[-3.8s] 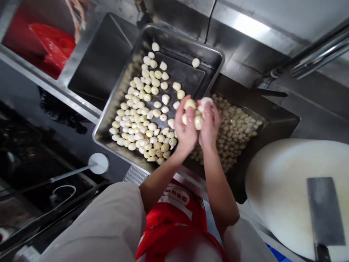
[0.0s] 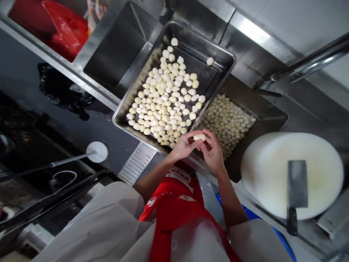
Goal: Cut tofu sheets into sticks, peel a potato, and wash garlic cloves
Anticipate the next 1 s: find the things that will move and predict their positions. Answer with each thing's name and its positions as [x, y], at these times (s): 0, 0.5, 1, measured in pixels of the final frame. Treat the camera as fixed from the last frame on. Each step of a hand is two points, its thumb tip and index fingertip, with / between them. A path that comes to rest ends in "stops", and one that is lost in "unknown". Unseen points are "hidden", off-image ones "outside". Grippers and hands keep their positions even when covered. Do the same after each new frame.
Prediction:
single peeled garlic clove: [200, 137] [283, 163] [276, 166]
cleaver with black handle: [297, 191] [297, 182] [299, 179]
left hand: [204, 140]/[204, 132] [276, 165]/[288, 165] [280, 169]/[278, 169]
right hand: [202, 142]/[203, 131] [286, 202]/[302, 199] [301, 208]/[309, 202]

